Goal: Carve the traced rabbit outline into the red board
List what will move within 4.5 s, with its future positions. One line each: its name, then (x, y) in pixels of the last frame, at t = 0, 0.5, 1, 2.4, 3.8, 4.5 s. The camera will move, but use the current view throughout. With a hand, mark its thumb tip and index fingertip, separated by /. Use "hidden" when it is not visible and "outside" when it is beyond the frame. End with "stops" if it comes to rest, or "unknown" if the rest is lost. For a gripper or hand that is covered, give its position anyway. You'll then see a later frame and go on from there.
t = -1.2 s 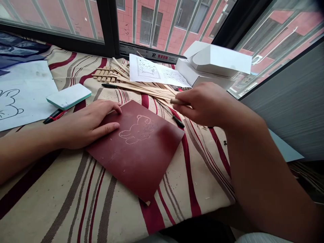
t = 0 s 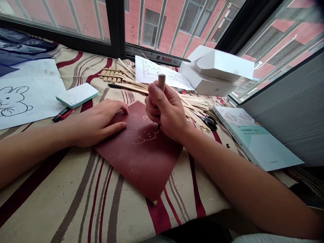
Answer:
red carving board: (143, 148) (143, 147) (142, 147) (137, 148) (136, 140) (135, 143)
wooden-handled carving knife: (160, 102) (150, 105) (168, 99) (190, 96) (185, 112) (164, 107)
left hand: (128, 124)/(127, 116) (128, 123)/(127, 116) (127, 122)/(127, 115) (128, 110)/(131, 106) (122, 119)/(116, 108) (125, 113)/(121, 108)
right hand: (143, 77)/(151, 96) (127, 95)/(146, 109) (166, 67)/(159, 92) (188, 102)/(179, 102) (183, 115)/(175, 115) (145, 52)/(160, 97)

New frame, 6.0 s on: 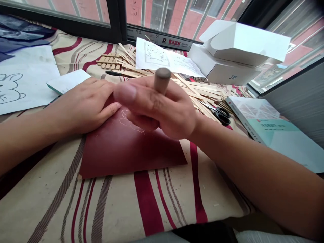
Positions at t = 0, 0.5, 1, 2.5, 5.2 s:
red carving board: hidden hidden (132, 137) (137, 139) (141, 137)
wooden-handled carving knife: (159, 95) (162, 90) (149, 90) (161, 115) (139, 120)
right hand: (109, 84)/(148, 104) (115, 80)/(151, 111) (102, 90)/(132, 111) (134, 105)/(164, 132) (99, 108)/(164, 124)

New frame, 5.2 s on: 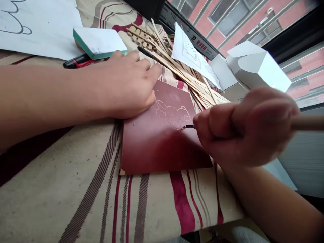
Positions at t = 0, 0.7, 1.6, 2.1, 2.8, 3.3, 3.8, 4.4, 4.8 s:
red carving board: (162, 132) (157, 131) (153, 132) stops
wooden-handled carving knife: (251, 124) (281, 103) (243, 92) (234, 87) (209, 87) (216, 83) (228, 86) (210, 85) (224, 88)
left hand: (152, 91)/(155, 77) (151, 90)/(144, 80) (150, 92)/(145, 82) (151, 90)/(144, 80) (156, 91)/(145, 82) (154, 90)/(146, 81) (155, 90)/(146, 78) (152, 89)/(143, 79) (152, 89)/(143, 78)

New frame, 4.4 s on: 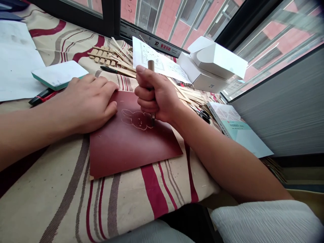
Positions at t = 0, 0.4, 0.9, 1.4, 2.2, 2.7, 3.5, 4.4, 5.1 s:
wooden-handled carving knife: (152, 90) (161, 91) (156, 91) (178, 84) (182, 85) (169, 90) (162, 91) (144, 97) (152, 89)
right hand: (128, 57)/(152, 86) (143, 51)/(161, 87) (132, 64)/(155, 88) (162, 38)/(175, 80) (165, 47)/(176, 78) unknown

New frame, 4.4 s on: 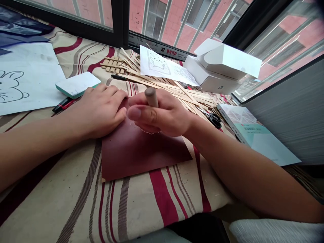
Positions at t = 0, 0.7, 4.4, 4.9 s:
wooden-handled carving knife: (152, 103) (160, 95) (145, 100) (162, 94)
right hand: (108, 96)/(149, 120) (125, 86)/(153, 107) (112, 79)/(146, 111) (134, 75)/(149, 97)

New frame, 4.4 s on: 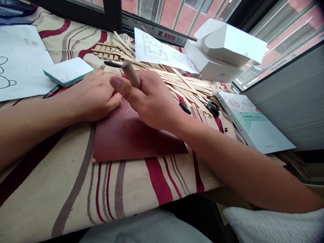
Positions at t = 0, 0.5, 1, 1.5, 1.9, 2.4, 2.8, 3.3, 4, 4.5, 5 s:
red carving board: hidden (137, 128) (135, 128) (134, 130) (135, 130) (136, 131) (136, 134) (138, 134) (137, 130) (139, 126) (139, 127)
wooden-handled carving knife: (136, 82) (156, 78) (173, 84) (232, 53) (218, 92) (205, 134) (189, 148) (181, 144) (178, 128) (184, 108) (175, 117)
right hand: (98, 56)/(139, 95) (124, 56)/(142, 81) (145, 40)/(168, 78) outside/(190, 72) (215, 97)/(191, 102) (197, 139)/(184, 127) (187, 145)/(171, 131) (187, 151)/(165, 134) (176, 141)/(168, 136) (186, 113)/(170, 101) (177, 117)/(161, 110)

